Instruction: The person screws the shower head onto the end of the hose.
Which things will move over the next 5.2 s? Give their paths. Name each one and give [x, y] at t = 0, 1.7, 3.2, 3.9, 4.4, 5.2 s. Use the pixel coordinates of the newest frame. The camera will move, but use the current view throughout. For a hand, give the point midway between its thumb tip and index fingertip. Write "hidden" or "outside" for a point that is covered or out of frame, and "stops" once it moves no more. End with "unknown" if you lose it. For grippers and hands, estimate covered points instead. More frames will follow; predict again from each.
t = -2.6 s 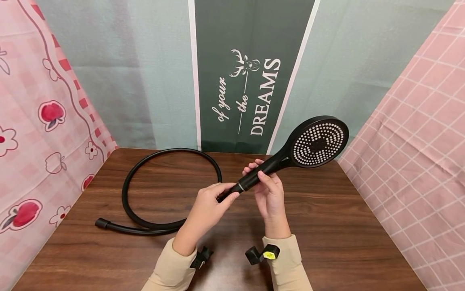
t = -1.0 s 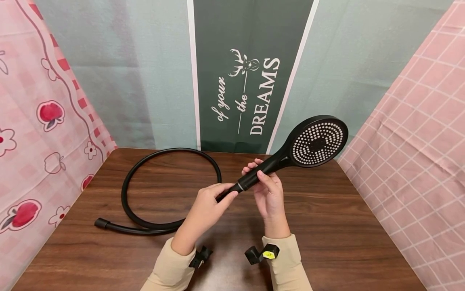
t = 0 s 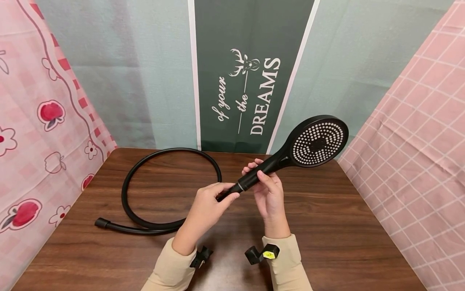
black shower head: hidden hidden [297, 151] [295, 151] [289, 154] [283, 160]
left hand: [243, 192] [243, 193] [244, 191] [243, 188] [239, 188] [232, 190]

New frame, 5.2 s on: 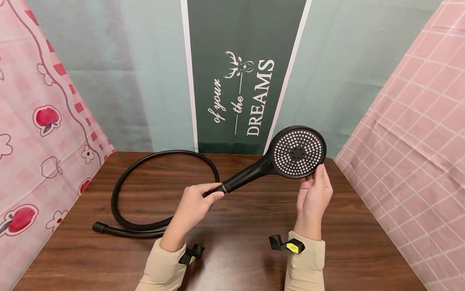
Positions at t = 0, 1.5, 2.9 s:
black shower head: [278, 160] [264, 163] [259, 179]
left hand: [228, 191] [232, 189] [232, 200]
right hand: [327, 161] [303, 159] [293, 179]

